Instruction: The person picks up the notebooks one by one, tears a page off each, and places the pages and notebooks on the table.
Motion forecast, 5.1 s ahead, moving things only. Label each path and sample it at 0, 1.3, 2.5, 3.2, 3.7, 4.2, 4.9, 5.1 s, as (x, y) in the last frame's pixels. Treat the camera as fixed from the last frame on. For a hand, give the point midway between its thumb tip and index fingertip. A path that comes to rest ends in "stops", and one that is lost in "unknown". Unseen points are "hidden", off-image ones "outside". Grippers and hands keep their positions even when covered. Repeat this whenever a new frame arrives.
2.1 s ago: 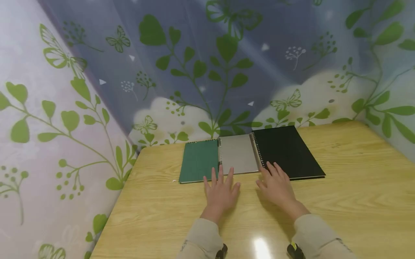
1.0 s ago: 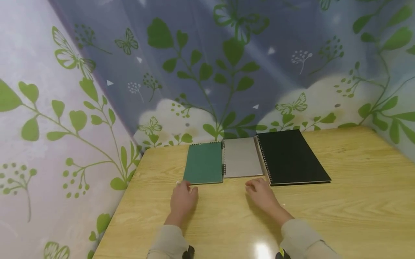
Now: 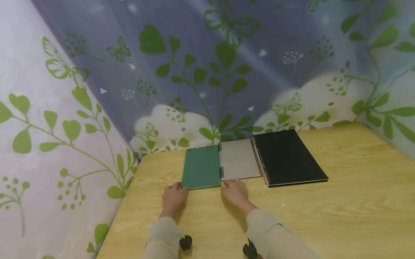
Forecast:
green spiral notebook: (202, 168) (201, 167) (191, 189) (191, 206) (191, 208) (191, 206) (193, 205) (194, 198)
left hand: (184, 182) (186, 179) (175, 202) (174, 223) (173, 223) (167, 201) unknown
right hand: (222, 181) (219, 177) (209, 198) (211, 213) (211, 211) (212, 209) (208, 226) (209, 228)

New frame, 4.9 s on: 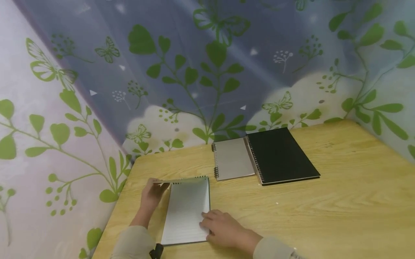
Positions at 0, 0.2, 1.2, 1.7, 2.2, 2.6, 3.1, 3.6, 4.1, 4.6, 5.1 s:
green spiral notebook: (187, 206) (189, 198) (194, 191) stops
white lined notebook page: (186, 212) (186, 212) (186, 212) (186, 212) (186, 212) (190, 214) (191, 205) (189, 199) (186, 193) (181, 194) (175, 195)
right hand: (202, 226) (204, 229) (205, 231) (202, 229) (202, 229) (202, 225) (197, 207) (206, 187) (207, 178) stops

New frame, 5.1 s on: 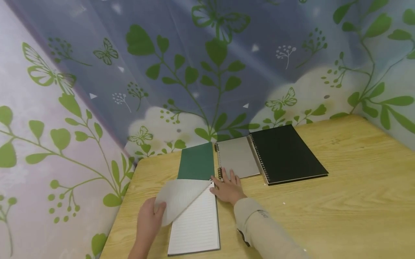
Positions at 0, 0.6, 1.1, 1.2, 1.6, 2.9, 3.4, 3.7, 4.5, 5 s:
white lined notebook page: (180, 197) (177, 201) (176, 200) (174, 200) (174, 198) (159, 196) (155, 194) (154, 194) (146, 192) (126, 187)
left hand: (165, 197) (164, 198) (161, 199) (159, 200) (161, 199) (147, 199) (143, 198) (142, 197) (135, 196) (113, 195)

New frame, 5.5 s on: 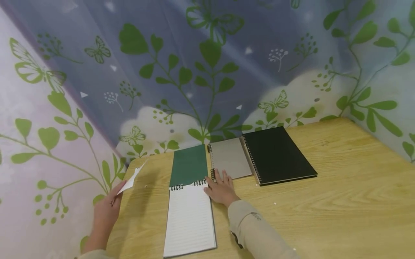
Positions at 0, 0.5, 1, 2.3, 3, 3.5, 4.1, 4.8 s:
green spiral notebook: (189, 196) (189, 196) (189, 196) (189, 196) (190, 193) (189, 195) (189, 198) (187, 213)
white lined notebook page: (132, 178) (149, 194) (147, 199) (144, 202) stops
left hand: (128, 184) (146, 206) (156, 209) (174, 172) (173, 166) (171, 152) (164, 145) (159, 191)
right hand: (206, 179) (206, 179) (206, 179) (204, 207) (204, 207) (204, 206) stops

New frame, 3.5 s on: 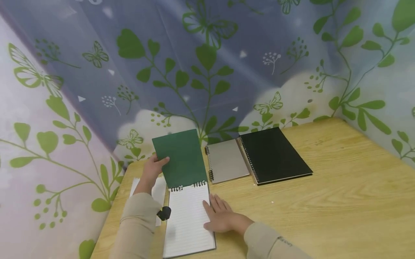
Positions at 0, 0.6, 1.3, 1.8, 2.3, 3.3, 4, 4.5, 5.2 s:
green spiral notebook: (188, 195) (188, 198) (187, 213) (185, 214) (188, 214) stops
gray spiral notebook: (228, 160) (228, 160) (228, 160) (228, 160) (228, 160) (228, 160) (227, 156) (225, 155) (235, 188)
left hand: (169, 154) (162, 147) (158, 193) (167, 218) (174, 232) (208, 172) (215, 164) (213, 165) (219, 198)
right hand: (203, 207) (204, 207) (201, 205) (208, 199) (236, 180) (247, 168) (247, 167) (244, 162) (254, 187)

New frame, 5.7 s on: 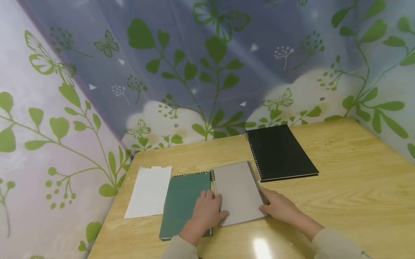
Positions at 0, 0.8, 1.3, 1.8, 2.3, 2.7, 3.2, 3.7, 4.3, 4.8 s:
gray spiral notebook: (238, 193) (238, 192) (238, 193) (237, 193) (237, 194) (236, 192) (234, 195) (230, 196) stops
left hand: (224, 200) (224, 199) (224, 197) (228, 189) (227, 171) (218, 169) (209, 170) (199, 173) (195, 174) (186, 177)
right hand: (256, 192) (256, 194) (254, 195) (248, 182) (230, 187) (219, 196) (248, 186) (251, 188) (250, 182) (252, 181)

